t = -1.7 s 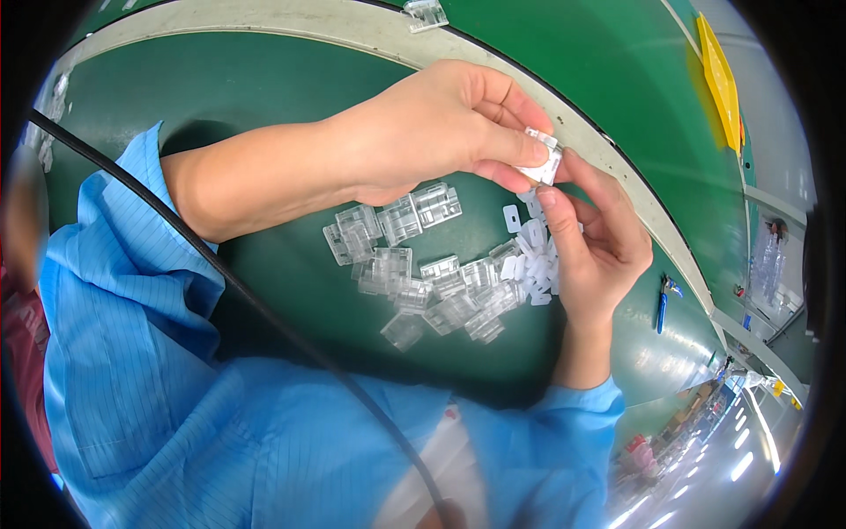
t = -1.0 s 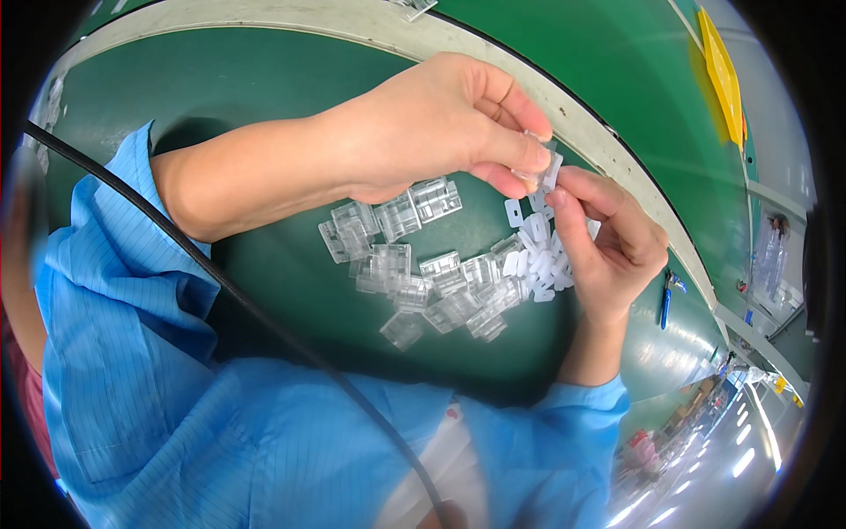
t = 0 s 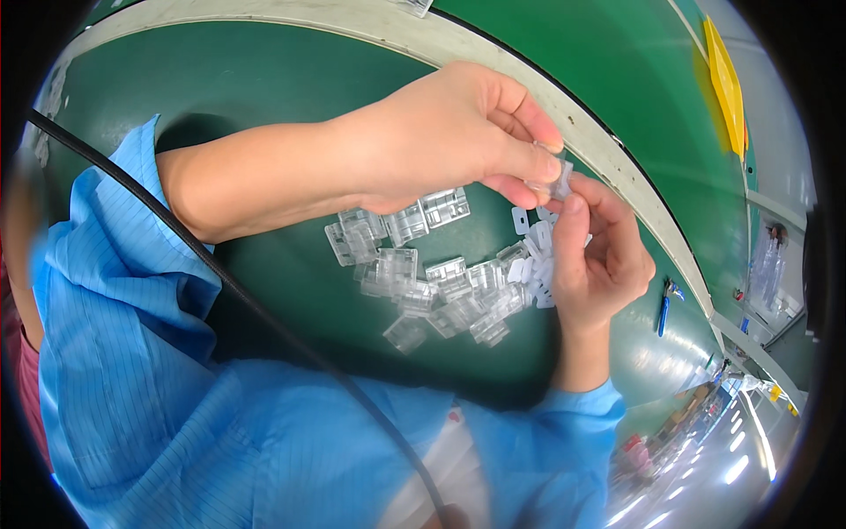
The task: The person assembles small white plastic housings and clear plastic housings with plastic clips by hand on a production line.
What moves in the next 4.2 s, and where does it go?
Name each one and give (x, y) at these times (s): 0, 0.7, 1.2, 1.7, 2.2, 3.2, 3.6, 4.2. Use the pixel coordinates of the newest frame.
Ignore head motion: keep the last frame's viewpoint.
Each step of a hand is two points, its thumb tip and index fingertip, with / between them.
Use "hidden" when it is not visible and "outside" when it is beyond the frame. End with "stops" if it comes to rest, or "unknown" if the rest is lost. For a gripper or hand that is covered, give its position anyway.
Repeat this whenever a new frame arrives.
left hand: (560, 165)/(557, 158) (561, 148)/(559, 140) (564, 172)/(560, 162) (566, 179)/(556, 168) (569, 173)/(559, 168) (572, 179)/(565, 172) (567, 186)/(559, 178) (566, 174)/(563, 162)
right hand: (562, 191)/(572, 181) (549, 198)/(568, 185) (558, 200)/(631, 180) (550, 202)/(627, 158) (556, 204)/(642, 154) (570, 215)/(603, 178) (566, 208)/(588, 189) (564, 199)/(577, 156)

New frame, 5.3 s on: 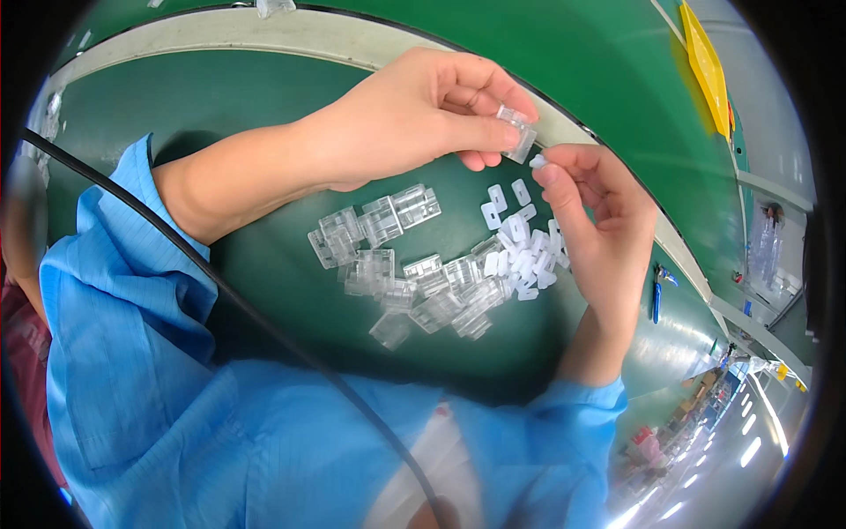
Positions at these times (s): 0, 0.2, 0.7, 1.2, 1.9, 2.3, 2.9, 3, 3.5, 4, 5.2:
clear plastic housing: (517, 134) (525, 135) (525, 153) (520, 159) (524, 154) (524, 154) (523, 160) (523, 161) (529, 140) (519, 153) (474, 29)
small white plastic clip: (538, 161) (548, 160) (542, 177) (543, 185) (544, 172) (550, 172) (548, 180) (547, 181) (545, 158) (541, 163) hidden
left hand: (519, 140)/(533, 126) (522, 139)/(536, 123) (528, 155)/(536, 146) (530, 158)/(537, 151) (536, 152)/(537, 146) (538, 146)/(540, 141) (535, 155)/(539, 153) (536, 155)/(541, 153) (535, 152)/(540, 141) (533, 147)/(535, 144) (415, 222)/(437, 182)
right hand: (551, 170)/(553, 158) (558, 172)/(559, 152) (551, 182)/(554, 167) (549, 193)/(555, 172) (548, 176)/(560, 165) (547, 178)/(563, 172) (540, 193)/(556, 175) (538, 190)/(561, 177) (545, 172)/(562, 158) (522, 190)/(547, 160) (564, 183)/(576, 171)

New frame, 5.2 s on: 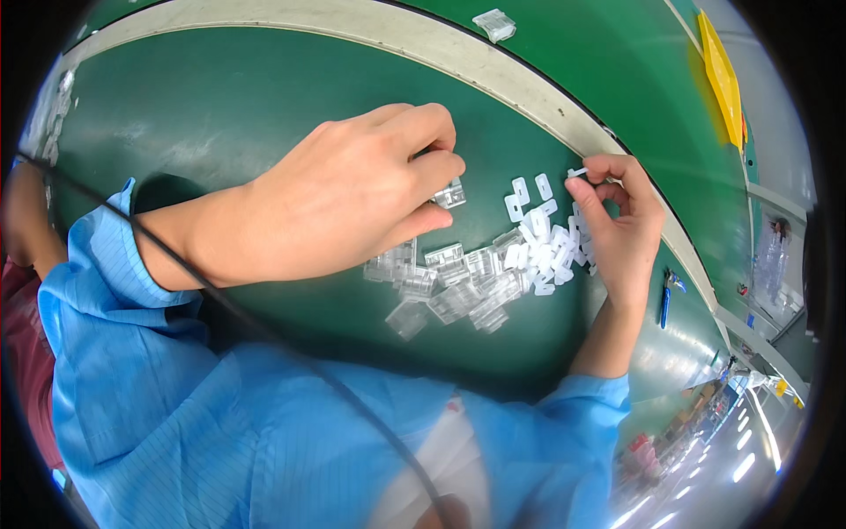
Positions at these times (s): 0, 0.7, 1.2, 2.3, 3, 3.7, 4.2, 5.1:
clear plastic housing: (448, 193) (556, 142) (568, 134) (568, 159) (577, 163) (567, 153) (568, 185) (569, 168)
small white plastic clip: (578, 172) (560, 150) (568, 159) (575, 174) (586, 177) (582, 175) (572, 207) (577, 183)
left hand: (431, 213)/(455, 173) (535, 140)/(557, 125) (553, 138)/(560, 123) (562, 146)/(559, 139) (569, 154)/(567, 150) (563, 149)/(562, 142) (562, 167)/(566, 161) (567, 162)/(561, 146)
right hand: (576, 181)/(589, 169) (562, 162)/(562, 141) (572, 169)/(578, 151) (576, 184)/(589, 165) (590, 188)/(603, 168) (590, 188)/(604, 177) (580, 215)/(590, 201) (576, 190)/(595, 187)

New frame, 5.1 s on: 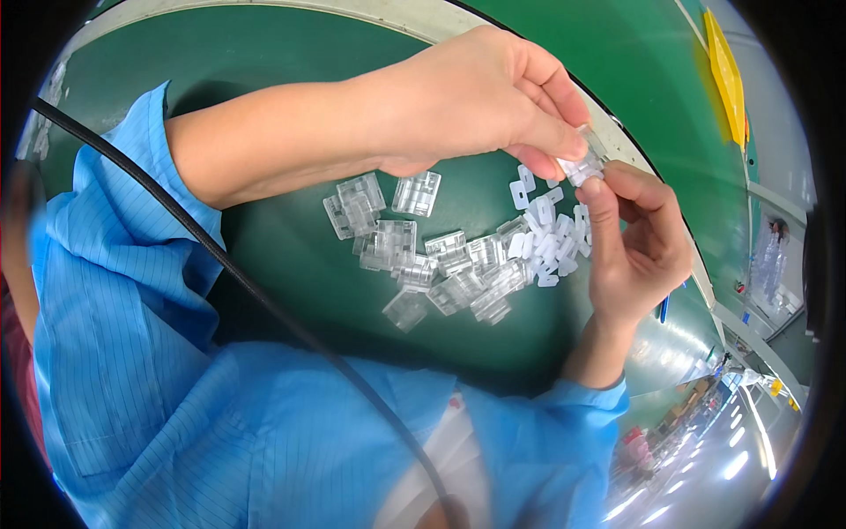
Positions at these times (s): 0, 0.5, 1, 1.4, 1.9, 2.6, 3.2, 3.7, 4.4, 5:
small white plastic clip: (588, 175) (586, 181) (580, 186) (579, 191) (581, 187) (580, 171) (582, 186) (577, 171) (578, 180) (608, 183)
left hand: (581, 152)/(574, 135) (580, 146)/(580, 142) (575, 163)/(567, 145) (574, 172)/(572, 166) (577, 165)/(569, 167) (577, 150)/(570, 146) (586, 164)/(579, 165) (579, 146)/(573, 144) (582, 155)/(575, 155) (578, 125)/(587, 147)
right hand: (587, 181)/(607, 180) (583, 187)/(602, 171) (580, 193)/(599, 185) (581, 200)/(598, 182) (581, 199)/(597, 185) (575, 178)/(593, 173) (579, 193)/(598, 177) (575, 179)/(595, 181) (577, 188)/(598, 190) (596, 202)/(621, 186)

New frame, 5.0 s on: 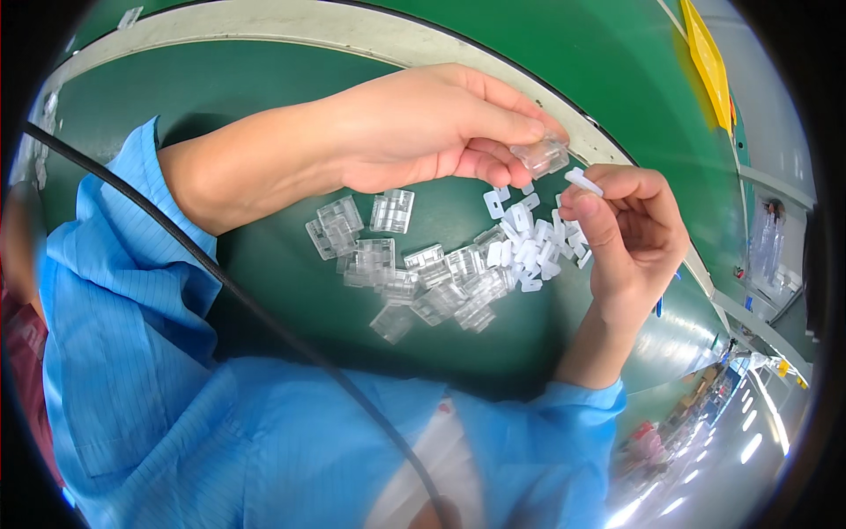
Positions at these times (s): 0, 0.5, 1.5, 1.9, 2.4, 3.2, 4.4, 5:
clear plastic housing: (541, 155) (542, 156) (542, 158) (543, 162) (538, 129) (547, 148) outside outside
small white plastic clip: (583, 181) (558, 183) (554, 177) (556, 179) (553, 140) (566, 152) hidden hidden
clear plastic housing: (391, 212) (391, 212) (391, 212) (391, 212) (391, 212) (391, 212) (391, 212) (510, 151)
small white plastic clip: hidden hidden hidden hidden hidden hidden (598, 152) (574, 130)
left hand: (547, 125)/(561, 146) (544, 128)/(562, 146) (549, 155)/(548, 152) (555, 155)/(553, 155) (553, 126)/(551, 130) (557, 145)/(551, 145) (497, 109)/(511, 98) (499, 154)/(526, 135)
right hand: (572, 201)/(596, 183) (559, 204)/(580, 183) (553, 183)/(567, 171) (554, 190)/(572, 169) (535, 174)/(567, 143) (548, 181)/(571, 139) (599, 163)/(598, 157) (582, 141)/(579, 128)

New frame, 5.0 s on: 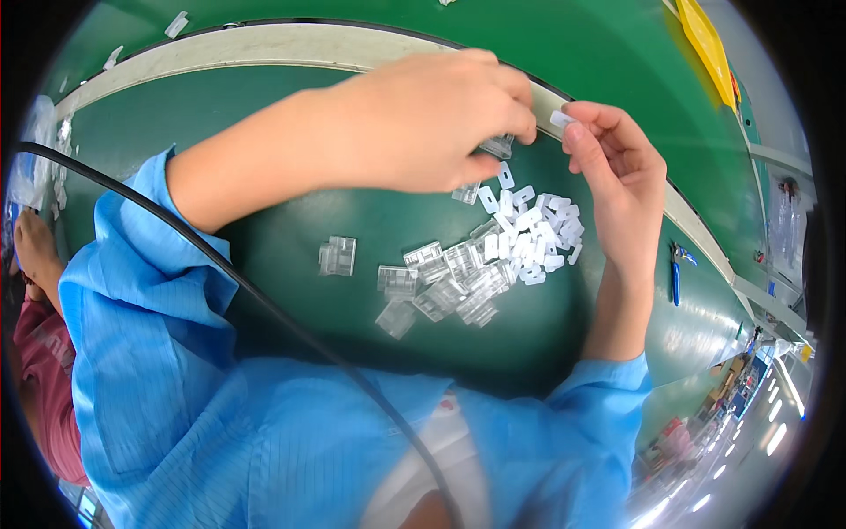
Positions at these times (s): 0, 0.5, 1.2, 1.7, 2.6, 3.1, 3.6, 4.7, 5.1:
clear plastic housing: (496, 145) (543, 107) (543, 132) (543, 159) (540, 141) (540, 134) (559, 117) (453, 35) hidden
small white plastic clip: (560, 119) (569, 108) (561, 154) (562, 178) (564, 157) (563, 143) (574, 124) hidden hidden
clear plastic housing: hidden (457, 139) (457, 139) hidden hidden hidden hidden (448, 147) (520, 99)
left hand: (489, 150)/(514, 129) (559, 90)/(541, 112) (554, 131)/(553, 134) (555, 151)/(555, 154) (562, 134)/(562, 141) (563, 115)/(568, 125) (563, 108)/(568, 113) (425, 155)/(448, 139) (518, 108)/(542, 92)
right hand: (569, 129)/(566, 116) (586, 120)/(569, 109) (567, 165)/(568, 144) (570, 185)/(571, 162) (564, 167)/(580, 145) (548, 167)/(572, 133) (552, 150)/(571, 144) (514, 185)/(509, 158) (517, 184)/(524, 171)

